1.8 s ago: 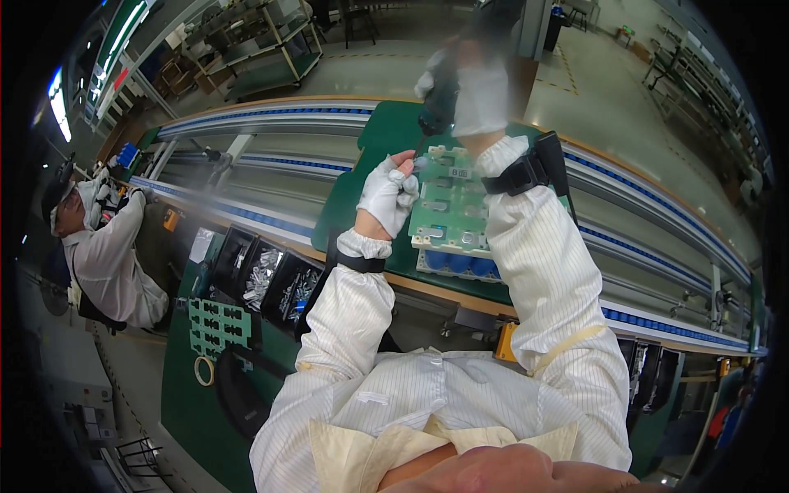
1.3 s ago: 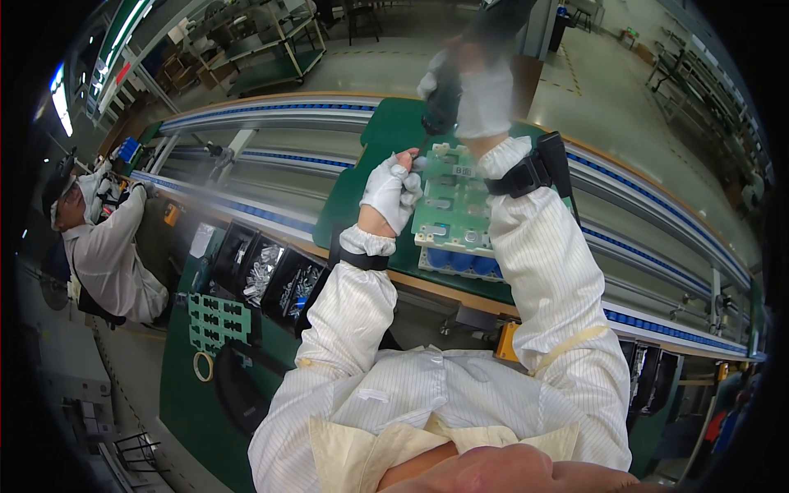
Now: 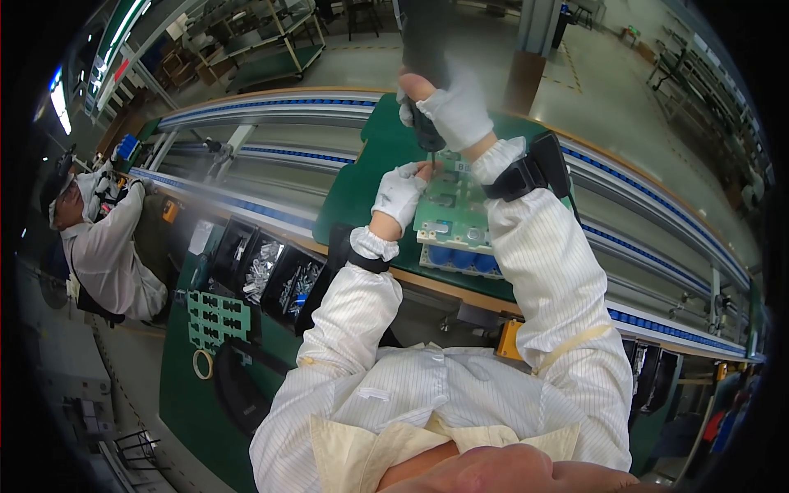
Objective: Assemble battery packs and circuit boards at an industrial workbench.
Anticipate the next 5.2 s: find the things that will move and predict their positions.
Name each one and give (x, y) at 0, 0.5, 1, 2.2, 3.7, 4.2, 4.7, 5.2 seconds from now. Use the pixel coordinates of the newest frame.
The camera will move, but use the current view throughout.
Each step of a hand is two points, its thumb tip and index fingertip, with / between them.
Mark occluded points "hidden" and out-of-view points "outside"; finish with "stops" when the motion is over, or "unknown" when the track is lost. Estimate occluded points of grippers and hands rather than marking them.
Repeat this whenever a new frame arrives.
black and teal electric screwdriver: (425, 68) (427, 70) (437, 68) (420, 76) (447, 92) (419, 96) (420, 115) (223, 233)
left hand: (430, 167)/(435, 167) (409, 168)/(415, 162) (405, 168)/(407, 168) (419, 185)/(422, 188) (421, 206)/(417, 205) (421, 220)/(420, 213) (451, 205)/(421, 169) (303, 278)/(287, 272)
right hand: (395, 80)/(404, 72) (398, 79)/(405, 72) (427, 66)/(417, 67) (406, 94)/(394, 90) (496, 69)/(417, 77) (444, 130)/(387, 134) (469, 131)/(374, 131) (437, 50)/(410, 67)

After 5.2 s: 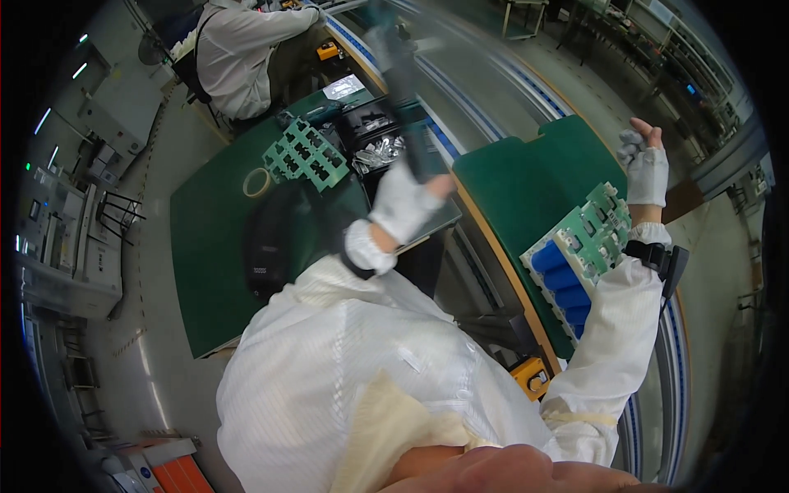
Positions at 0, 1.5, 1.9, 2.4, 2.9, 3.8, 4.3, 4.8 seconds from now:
black and teal electric screwdriver: (402, 92) hidden hidden hidden (346, 165) stops
bunch of silver metal connector strips: hidden hidden (388, 118) (412, 96) (536, 202) (614, 205) (608, 197) (607, 192)
left hand: (453, 180)/(433, 166) (390, 130)/(385, 123) (385, 128)/(383, 124) (411, 84)/(419, 87) (543, 200)/(552, 204) (617, 211)/(616, 210) (616, 209)/(612, 206) (613, 206)/(614, 203)
right hand: (659, 128)/(631, 119) (585, 151)/(586, 151) (585, 157)/(588, 155) (578, 152)/(582, 148) (553, 219)/(567, 205) (648, 233)/(652, 225) (641, 235)/(641, 226) (631, 245)/(638, 238)

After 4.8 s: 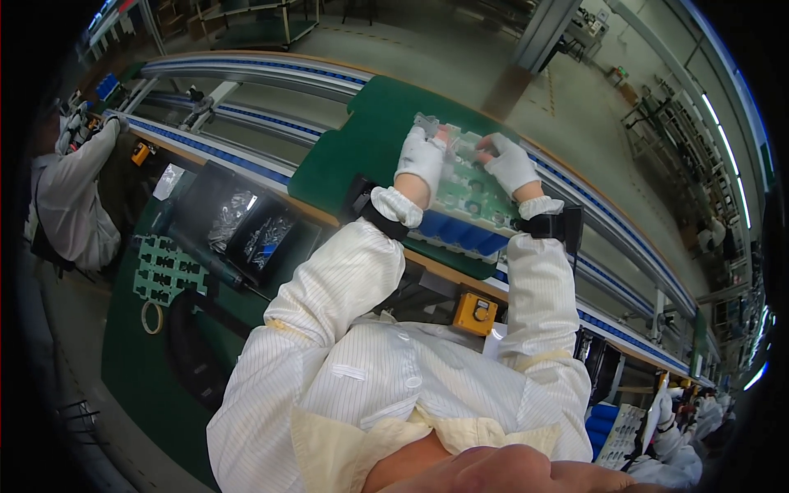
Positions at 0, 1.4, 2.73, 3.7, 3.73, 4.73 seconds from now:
bunch of silver metal connector strips: (430, 127) (458, 135) (450, 128) (469, 143) (469, 143) (464, 147)
left hand: (442, 134)/(442, 131) (468, 145)/(462, 147) (453, 134)/(452, 137) (473, 147)/(470, 150) (476, 150)/(471, 152) (464, 147)/(465, 143)
right hand: (480, 153)/(483, 144) (475, 144)/(478, 134) (472, 172)/(474, 166) (485, 145)/(489, 138) (486, 145)/(490, 140) (470, 192)/(472, 186)

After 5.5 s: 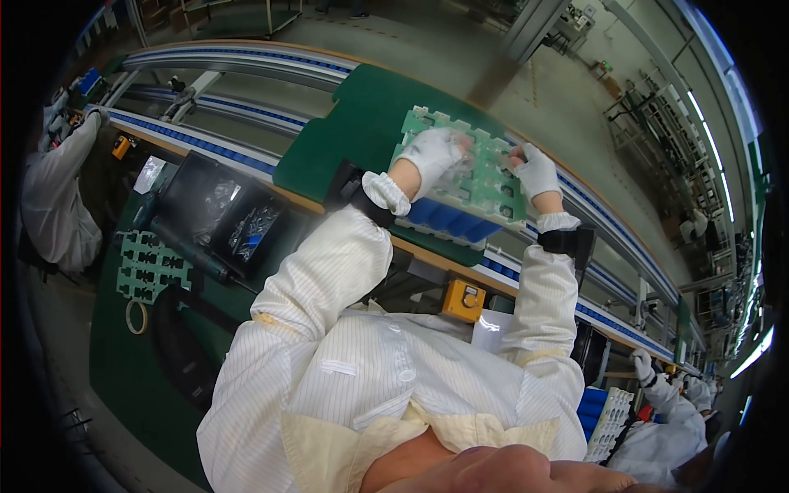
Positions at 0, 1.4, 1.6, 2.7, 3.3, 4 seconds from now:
left hand: (465, 148)/(467, 146) (461, 149)/(462, 140) (466, 152)/(465, 142) (480, 161)/(475, 162) (464, 162)/(470, 149) (463, 158)/(469, 152)
right hand: (514, 159)/(515, 155) (510, 141)/(513, 140) (505, 141)/(509, 140) (493, 164)/(496, 157) (505, 184)/(507, 177) (500, 176)/(503, 166)

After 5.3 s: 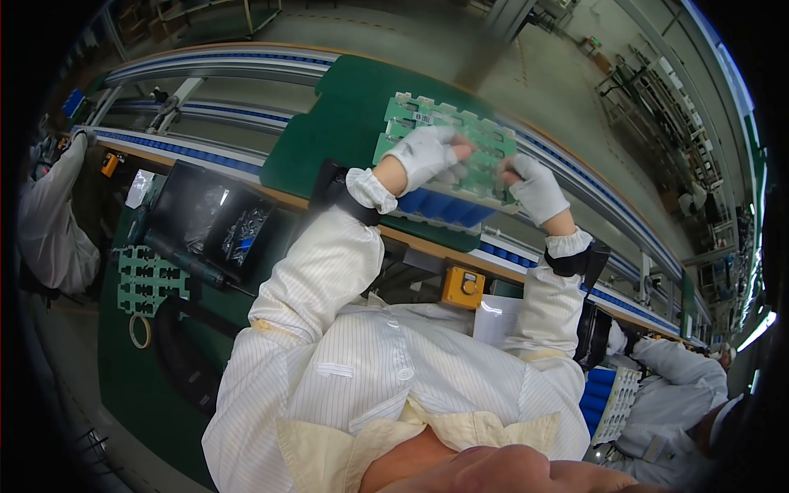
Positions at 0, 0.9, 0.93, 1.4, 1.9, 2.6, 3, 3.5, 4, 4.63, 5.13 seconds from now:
left hand: (470, 151)/(470, 151) (469, 149)/(470, 148) (470, 149)/(470, 149) (460, 151)/(462, 150) (402, 290)/(403, 287) (380, 287)/(379, 282) (392, 293)/(390, 287) (350, 275)/(350, 267) (323, 266)/(323, 260) (326, 271)/(327, 262) (372, 276)/(377, 279)
right hand: (505, 173)/(505, 166) (496, 188)/(496, 181) (495, 189)/(495, 182) (501, 155)/(506, 138) (468, 158)/(468, 139) (491, 306)/(493, 292) (401, 280)/(399, 271) (198, 276)/(185, 270) (183, 274)/(184, 273) (186, 278)/(188, 276) (234, 272)/(229, 264)

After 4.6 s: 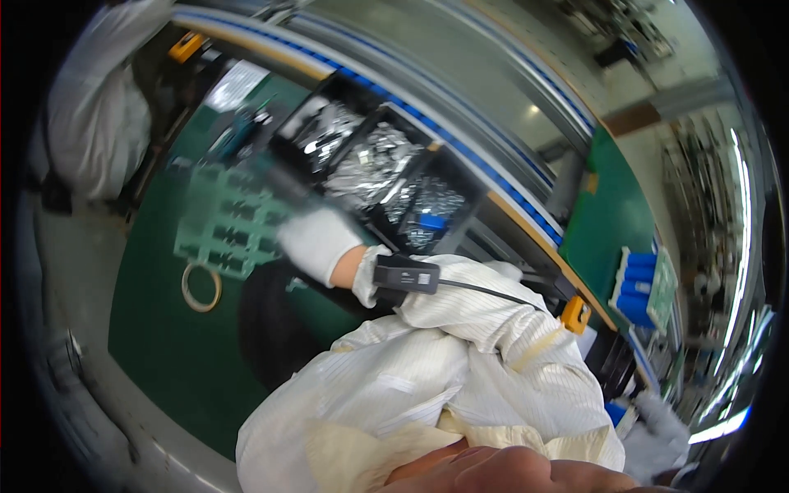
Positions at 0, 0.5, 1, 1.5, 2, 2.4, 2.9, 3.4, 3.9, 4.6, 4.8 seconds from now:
left hand: (460, 273)/(453, 259) (488, 285)/(486, 287) (466, 282)/(465, 282) (453, 280)/(453, 274) (454, 276)/(451, 275) (451, 279)/(449, 275) (459, 288)/(456, 277) (396, 265)/(391, 262) (411, 289)/(404, 283) (429, 330)/(422, 324) (436, 335)/(428, 330)
right hand: (297, 245)/(298, 242) (400, 267)/(394, 255) (476, 299)/(474, 285) (500, 311)/(500, 303) (495, 309)/(496, 301) (496, 310)/(496, 301) (506, 325)/(508, 318) (522, 344)/(526, 337) (499, 348)/(500, 339) (514, 342)/(512, 334) (522, 340)/(519, 332)

